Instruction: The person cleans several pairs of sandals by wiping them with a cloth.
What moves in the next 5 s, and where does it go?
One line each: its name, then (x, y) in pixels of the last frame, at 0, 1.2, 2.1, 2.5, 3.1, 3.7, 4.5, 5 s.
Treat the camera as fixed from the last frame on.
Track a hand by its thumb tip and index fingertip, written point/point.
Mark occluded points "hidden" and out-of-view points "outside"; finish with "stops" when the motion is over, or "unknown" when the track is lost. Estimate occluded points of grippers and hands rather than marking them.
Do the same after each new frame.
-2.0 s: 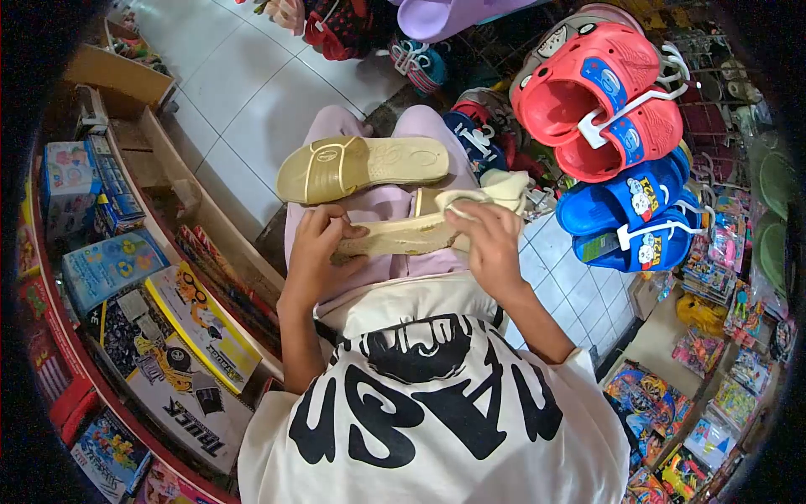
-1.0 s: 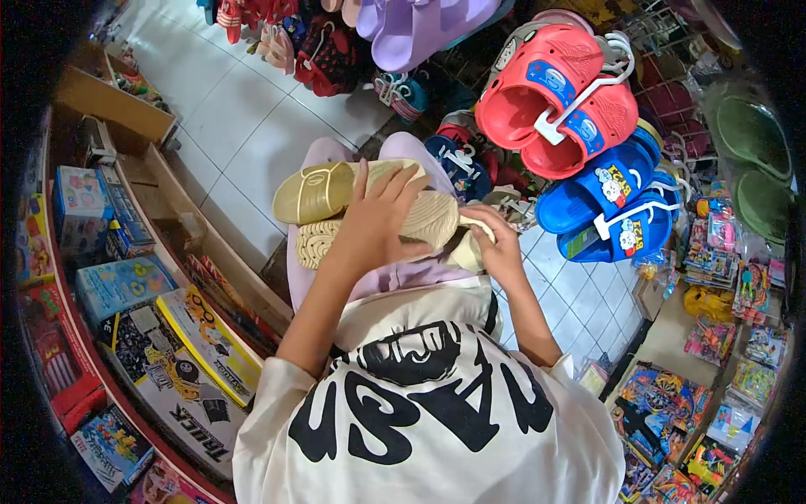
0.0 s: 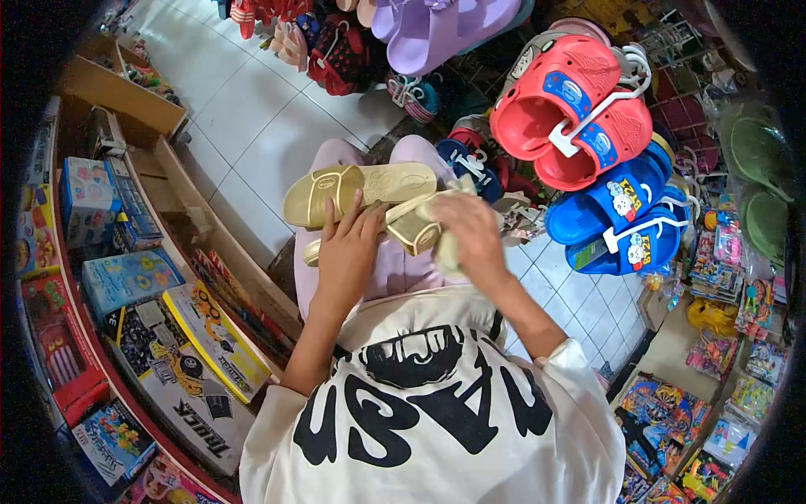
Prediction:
tan slide sandal: (397, 231) (332, 255) (367, 208) (379, 227) (371, 210) (388, 228) (399, 224) (394, 226)
pale yellow cloth: (450, 233) (429, 209) (510, 272) (516, 279) (462, 261) (500, 223) (503, 253) (494, 264)
left hand: (377, 233)/(379, 207) (349, 264)/(317, 221) (388, 266)/(446, 235) (410, 212)/(426, 192) (362, 226)/(325, 200) (383, 252)/(368, 225) (385, 258)/(368, 216) (380, 257)/(379, 213)
right hand: (455, 229)/(434, 207) (352, 269)/(319, 248) (530, 245)/(501, 217) (540, 254)/(519, 227) (426, 251)/(430, 205) (443, 238)/(427, 207) (510, 251)/(499, 231) (503, 237)/(495, 218)

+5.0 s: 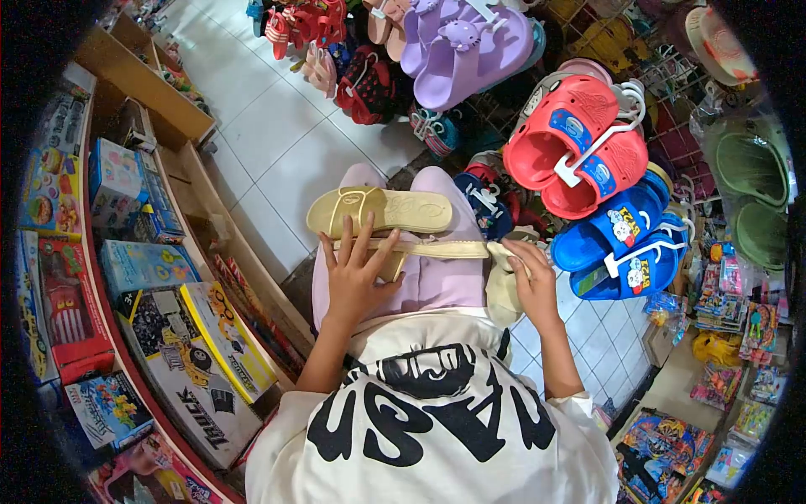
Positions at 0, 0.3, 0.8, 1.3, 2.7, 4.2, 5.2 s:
tan slide sandal: (411, 249) (409, 249) (401, 289) stops
tan slide sandal: (380, 210) (380, 210) (380, 210) (381, 209) (403, 203) (390, 196) (419, 196)
pale yellow cloth: (502, 285) (499, 288) (506, 260) (473, 233) (472, 237) (459, 239) (464, 182)
left hand: (396, 274)/(400, 231) (396, 276)/(400, 237) (383, 265)/(360, 220) (375, 236)/(373, 187) (380, 233)/(370, 188) (377, 234)/(365, 180) (406, 230)/(402, 160)
right hand: (512, 260)/(505, 243) (506, 263)/(499, 246) (517, 234)/(510, 213) (406, 225)/(390, 214) (447, 187)/(441, 180) (445, 187)/(439, 177) (452, 193)/(440, 176)

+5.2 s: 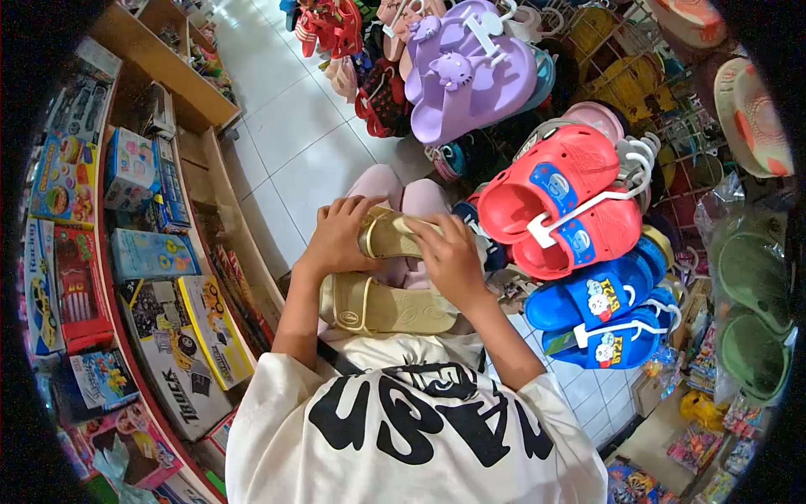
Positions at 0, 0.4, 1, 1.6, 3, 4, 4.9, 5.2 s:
tan slide sandal: (393, 236) (377, 234) (381, 232) (368, 239) (353, 244) (363, 245) (358, 250) (372, 246)
pale yellow cloth: (435, 231) (454, 293) (449, 286) (468, 257) (436, 240) (408, 264) (433, 264) (444, 278)
left hand: (377, 265)/(382, 197) (353, 263)/(348, 199) (358, 261)/(354, 199) (349, 269)/(344, 207) (354, 278)/(340, 209) (346, 277)/(362, 213) (357, 250)/(378, 210) (349, 266)/(353, 245)
right hand: (421, 241)/(410, 222) (427, 243)/(422, 234) (429, 236)/(418, 224) (385, 236)/(375, 220) (360, 237)/(347, 228) (398, 229)/(384, 214) (399, 279)/(384, 267) (424, 289)/(411, 270)

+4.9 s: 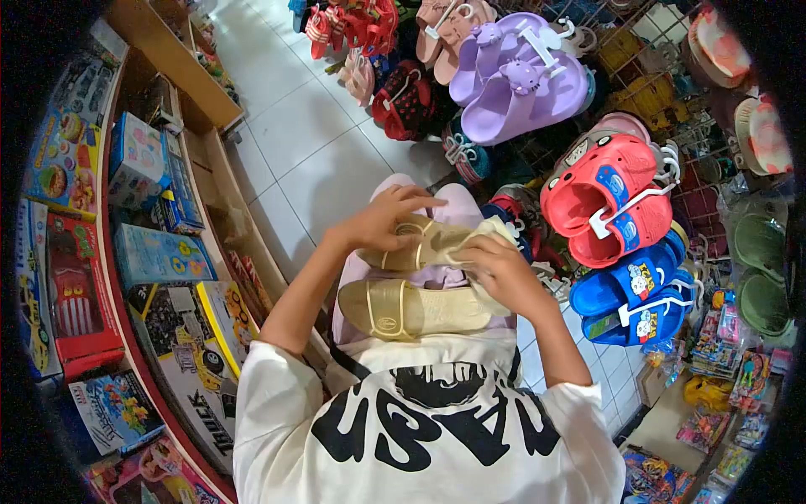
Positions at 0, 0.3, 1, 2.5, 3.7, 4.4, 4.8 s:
tan slide sandal: (416, 310) (416, 310) (416, 310) (416, 310) (416, 310) (416, 310) (384, 305)
tan slide sandal: (426, 244) (439, 242) (414, 206) (366, 146) (369, 122) (460, 253) (451, 246)
pale yellow cloth: (494, 258) (507, 270) (493, 279) (459, 269) stops
white plastic sandal hanger: hidden hidden hidden (460, 148) (462, 161) (556, 250) (491, 252)
left hand: (425, 245)/(445, 205) (410, 263)/(414, 241) (429, 206)/(409, 193) (339, 162)/(332, 160) (346, 151)/(333, 160) (424, 257)/(402, 241) (375, 317)/(342, 256)
right hand: (472, 272)/(456, 260) (502, 279)/(492, 261) (492, 249)/(486, 231) (452, 169)/(449, 162) (477, 171)/(478, 166) (585, 267)/(596, 260) (514, 209)/(512, 197)

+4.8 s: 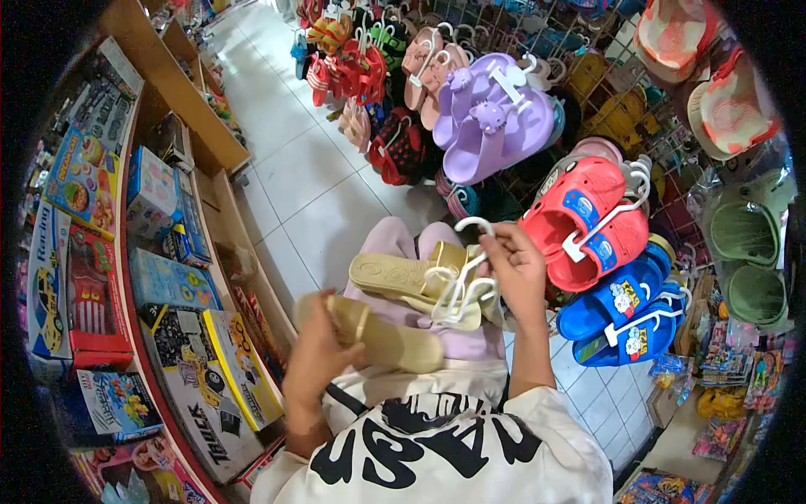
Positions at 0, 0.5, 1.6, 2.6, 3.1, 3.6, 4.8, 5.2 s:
tan slide sandal: (371, 334) (340, 247) (282, 251) (295, 225) (276, 217) (318, 203) (438, 226) (445, 236)
tan slide sandal: (416, 275) (416, 275) (416, 275) (384, 262) (304, 150) (339, 174) (440, 209) (443, 205)
white plastic sandal hanger: (461, 280) (392, 245) (283, 210) (294, 199) (282, 188) (325, 171) (457, 213) (466, 230)
left hand: (362, 343)/(332, 287) (325, 279)/(312, 170) (258, 165)/(263, 163) (282, 176)/(283, 169) (273, 170)/(273, 164) (323, 156)/(323, 155) (442, 175)/(450, 170) (455, 178)/(458, 179)
right hand: (482, 240)/(481, 230) (388, 195)/(389, 191) (458, 242)/(470, 227) (462, 250)/(473, 245) (366, 145)/(350, 124) (364, 173)/(352, 157) (455, 217)/(466, 217) (469, 234)/(471, 236)

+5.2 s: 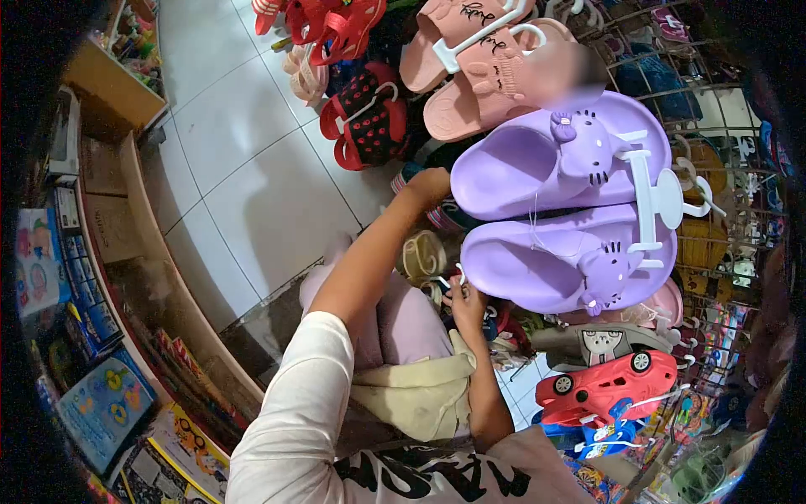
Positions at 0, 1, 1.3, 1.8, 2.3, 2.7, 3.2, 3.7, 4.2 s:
white plastic sandal hanger: (451, 280) (461, 205) (459, 200) hidden hidden hidden hidden hidden hidden
teal striped pair of small sandals: (435, 204) (418, 223) (418, 216) (428, 218) (424, 217) (424, 218) (422, 216) (424, 216) (431, 228)
left hand: (445, 190)/(448, 190) (434, 206)/(442, 203) (434, 207)/(441, 205) (420, 192)/(439, 183) (426, 199)/(431, 196) (430, 200)/(435, 197) (430, 197)/(434, 193) (439, 198)/(440, 196) (422, 184)/(430, 168)
right hand: (452, 279)/(452, 277) (461, 209)/(468, 211) (452, 201)/(463, 204) (462, 200)/(472, 203) (465, 198)/(473, 200) (466, 197)/(474, 198) (467, 195)/(475, 194) (467, 191)/(475, 188) (469, 189)/(475, 184)

